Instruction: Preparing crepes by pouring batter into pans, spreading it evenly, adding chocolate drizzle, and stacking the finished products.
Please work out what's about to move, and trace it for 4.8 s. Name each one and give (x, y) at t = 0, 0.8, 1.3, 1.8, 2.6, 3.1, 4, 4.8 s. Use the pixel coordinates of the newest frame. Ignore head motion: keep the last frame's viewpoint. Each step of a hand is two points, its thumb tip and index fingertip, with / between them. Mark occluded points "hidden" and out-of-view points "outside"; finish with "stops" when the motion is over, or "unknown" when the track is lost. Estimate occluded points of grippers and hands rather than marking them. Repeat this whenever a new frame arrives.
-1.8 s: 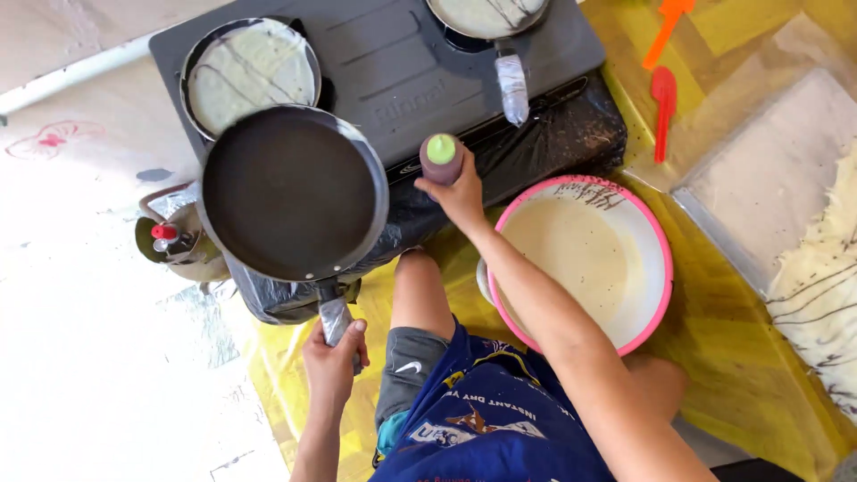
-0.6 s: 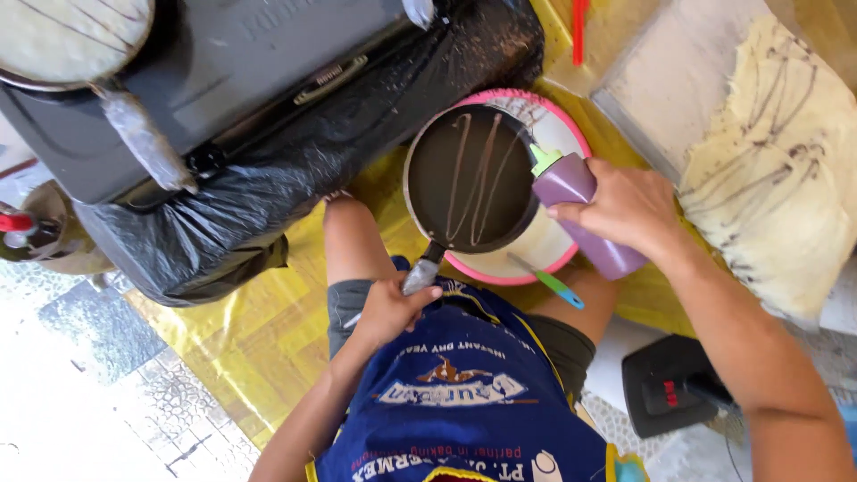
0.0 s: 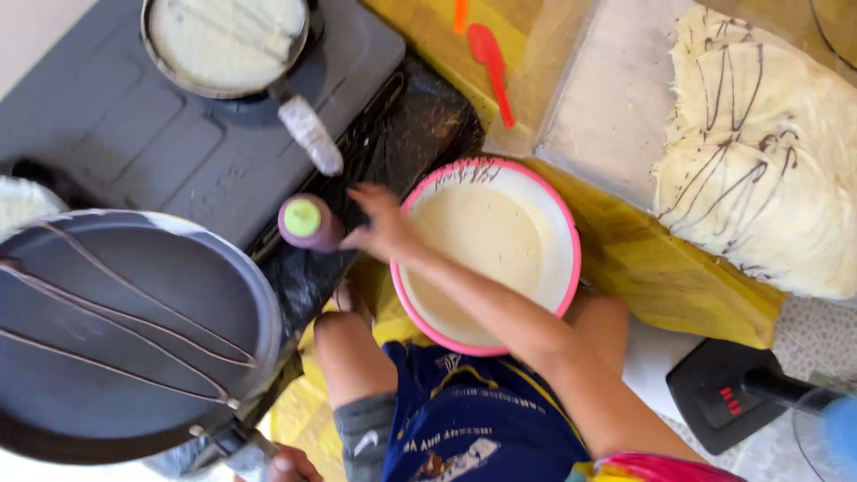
small black frying pan with wrapped handle: (120, 332) (395, 213) (673, 375) (692, 422) (697, 350) (372, 298) (454, 264) (482, 242)
red spatula: (491, 70) (490, 71) (688, 436) (667, 461) (707, 365) (500, 69) hidden hidden
ladle with green handle: (538, 336) (538, 336) (538, 336) (538, 336) (538, 336) (538, 336) (573, 290) (568, 277)
left hand: (278, 447)/(304, 468) (409, 360)/(402, 376) (609, 439)/(566, 425) (644, 471)/(594, 433) (578, 457)/(551, 458) (396, 446)/(388, 459) (423, 370)/(394, 384) (447, 326)/(438, 345)
right hand: (360, 232)/(363, 181) (498, 106)/(496, 101) (689, 465)/(688, 461) outside (683, 398)/(681, 390) (499, 115)/(511, 77) (613, 315)/(616, 313) (655, 345)/(646, 316)

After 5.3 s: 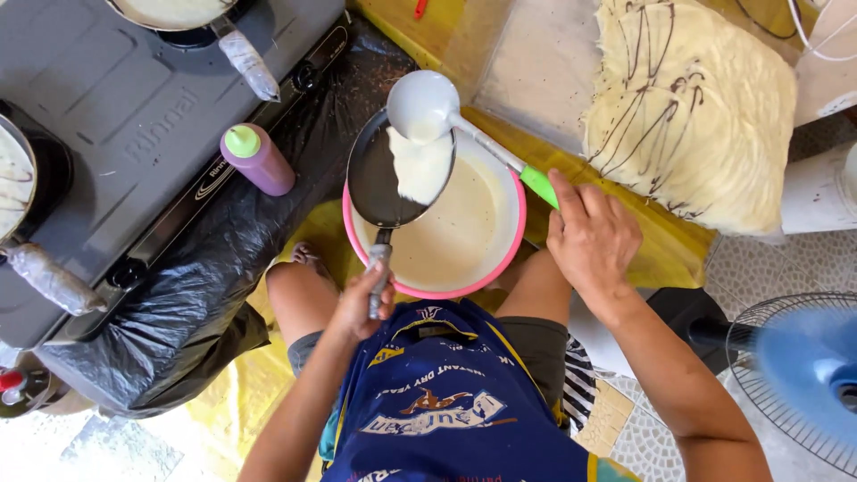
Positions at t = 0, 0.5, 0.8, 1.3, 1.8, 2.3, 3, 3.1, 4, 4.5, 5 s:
small black frying pan with wrapped handle: (400, 166) (412, 119) (451, 189) (483, 198) (499, 170) (502, 151) (488, 147) (483, 146) (448, 188) (427, 207) (258, 108)
small black frying pan with wrapped handle: (9, 181) (9, 181) (9, 181) (9, 181) (9, 181) (9, 181) (9, 181) (9, 181) (9, 181) (9, 181) outside
ladle with green handle: (489, 145) (475, 186) (493, 186) (536, 176) (526, 170) (543, 200) (550, 221) (559, 216) (478, 266) (502, 275) (502, 275)
left hand: (382, 261)/(391, 279) (411, 236)/(411, 251) (417, 234)/(413, 260) (430, 291)/(424, 296) (461, 290)/(453, 291) (453, 259)/(435, 275) (447, 250)/(433, 265) (440, 246)/(427, 262) (374, 255)/(363, 263) (395, 271)/(396, 300) (285, 248)/(293, 278)
right hand: (564, 209)/(553, 177) (567, 247)/(548, 216) (561, 246)/(556, 211) (585, 245)/(590, 209) (606, 248)/(596, 211) (632, 275)/(617, 244) (644, 301)/(624, 273) (641, 294)/(628, 270) (508, 292)/(499, 275) (332, 288)/(316, 286) outside

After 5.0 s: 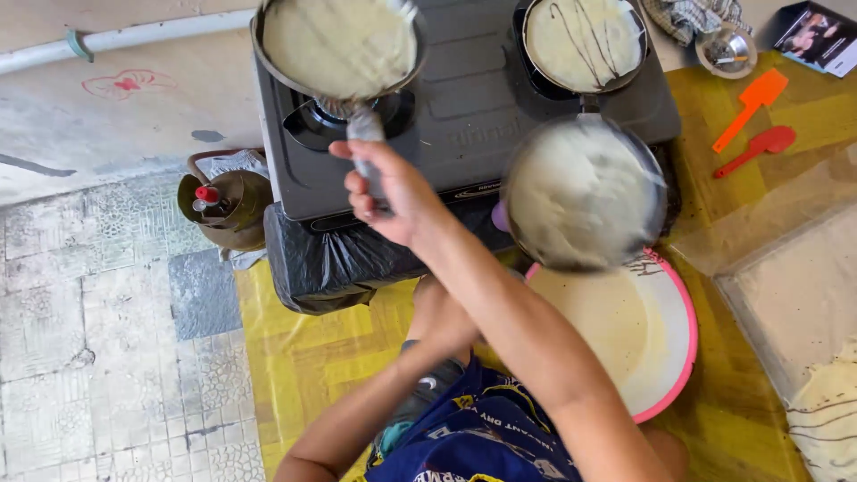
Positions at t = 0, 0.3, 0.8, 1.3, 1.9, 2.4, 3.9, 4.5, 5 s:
small black frying pan with wrapped handle: (584, 195) (357, 85) (353, 106) stops
small black frying pan with wrapped handle: (339, 37) (534, 57) (721, 282) outside outside outside (619, 351) (543, 267) (331, 193)
purple squeeze bottle with green cap: (502, 214) (502, 214) (502, 214) (502, 214) (502, 214) (502, 214) (658, 433) (682, 359) (513, 206)
left hand: (488, 288)/(476, 315) (370, 185)/(373, 201) (284, 201)/(330, 212) (408, 296)/(428, 334) (462, 328)/(458, 353) (555, 387)/(544, 384) (546, 424)/(525, 424) (496, 377)/(480, 385) (384, 360)/(373, 356)
right hand: (354, 142)/(337, 146) (589, 229)/(570, 239) (741, 438)/(694, 390) outside outside outside (629, 447)/(659, 414) (648, 351)/(690, 333) (492, 242)/(552, 200)

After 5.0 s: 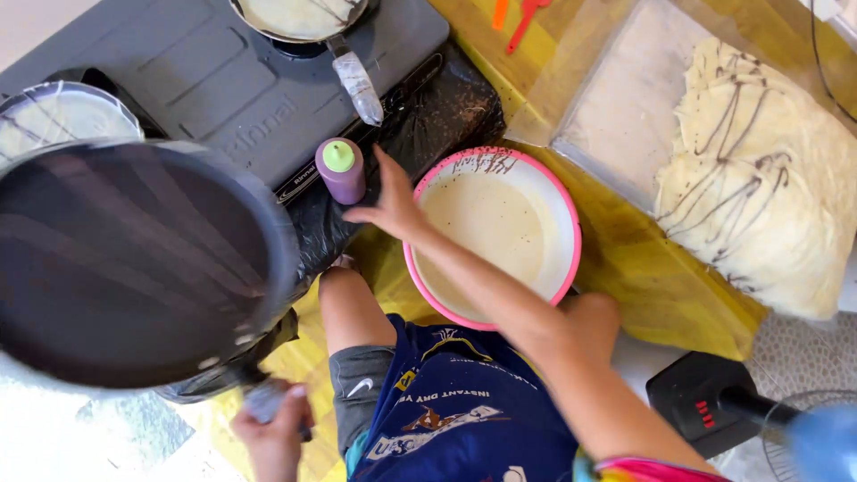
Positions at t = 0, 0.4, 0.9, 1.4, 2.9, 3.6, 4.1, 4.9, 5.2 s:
small black frying pan with wrapped handle: (134, 265) (442, 246) (482, 235) (490, 227) (555, 263) (544, 252) (519, 248) (481, 224) (472, 206)
small black frying pan with wrapped handle: (297, 9) (297, 9) (297, 9) (297, 9) (297, 9) (297, 9) (297, 9) (297, 9) outside
ladle with green handle: (542, 310) (532, 306) (597, 288) (575, 274) (589, 259) (609, 263) (547, 306) (548, 319) (548, 319)
left hand: (298, 387)/(288, 389) (426, 348)/(407, 379) (426, 304)/(397, 312) (447, 288)/(440, 310) (496, 324)/(478, 336) (485, 325)/(470, 339) (429, 310)/(404, 316) (445, 304)/(428, 316) (460, 288)/(454, 315)
right hand: (343, 216)/(374, 145) (551, 311)/(552, 311) (638, 318)/(642, 309) (623, 323)/(619, 293) (617, 315)/(625, 290) (641, 326)/(654, 304) (572, 340)/(572, 316) (534, 223)/(532, 205) (346, 40)/(332, 76)

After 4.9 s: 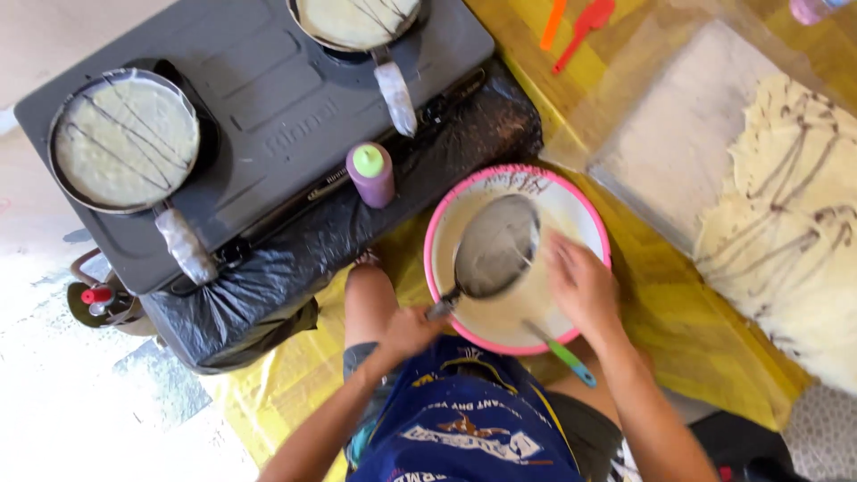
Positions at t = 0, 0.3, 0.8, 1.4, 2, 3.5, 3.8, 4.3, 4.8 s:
small black frying pan with wrapped handle: (497, 246) (490, 233) outside (348, 19) stops
small black frying pan with wrapped handle: (355, 11) outside outside outside outside (395, 267) (506, 299) (488, 281) (105, 279)
purple squeeze bottle with green cap: (371, 174) (371, 174) (371, 174) (371, 174) (371, 174) (507, 297) (558, 301) (599, 317) (360, 198)
left hand: (452, 320)/(435, 328) (468, 306)/(458, 332) (410, 69)/(421, 91) (459, 203)/(497, 251) (475, 279)/(496, 308) (397, 362)/(395, 380) (469, 369)/(463, 387) (454, 360)/(451, 381) (255, 395)/(270, 411)
right hand: (547, 253)/(549, 234) (387, 57)/(371, 89) (634, 144)/(596, 134) (782, 279)/(792, 263) outside (476, 322)/(492, 265) (558, 330)/(571, 301) (578, 328)/(607, 293) (345, 225)/(368, 178)

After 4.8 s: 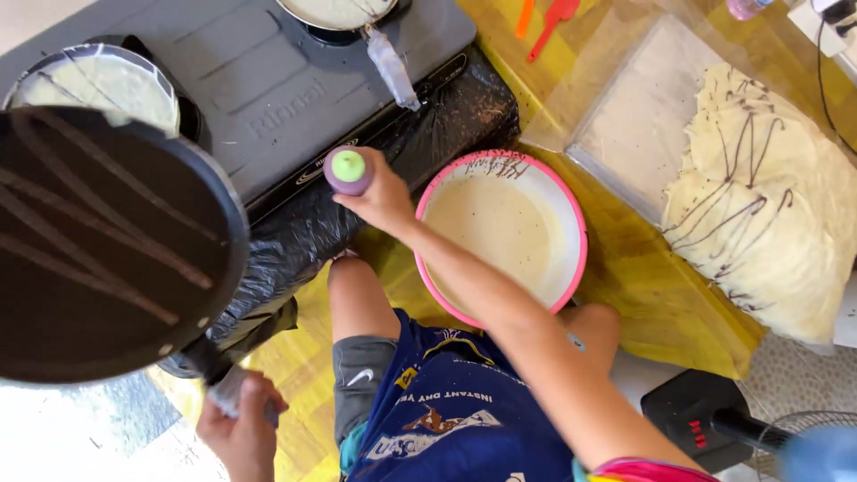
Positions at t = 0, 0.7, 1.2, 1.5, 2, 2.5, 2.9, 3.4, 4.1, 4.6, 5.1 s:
small black frying pan with wrapped handle: (94, 244) (455, 235) (481, 235) (492, 231) (478, 217) (538, 222) (545, 260) (553, 253) (507, 233) (519, 245) (508, 244)
ladle with green handle: (573, 339) (542, 295) (587, 300) (571, 280) (596, 250) (595, 270) (586, 272) (629, 264) (626, 279) (542, 315) (541, 317)
left hand: (255, 373)/(271, 389) (425, 324)/(399, 332) (440, 295)/(407, 309) (447, 289)/(432, 308) (429, 301)/(435, 324) (483, 288)/(479, 315) (495, 321)/(479, 337) (494, 350)/(486, 358) (463, 318)/(437, 321) (442, 298)/(419, 304) (424, 300)/(426, 303)
right hand: (335, 200)/(356, 152) (564, 306)/(563, 313) (624, 338)/(624, 319) (615, 332)/(605, 305) (641, 313)/(635, 284) (630, 326)/(626, 299) (612, 329)/(618, 302) (643, 331)/(653, 303) (641, 345)/(653, 320) (550, 339)/(549, 329) (541, 328)/(547, 320)

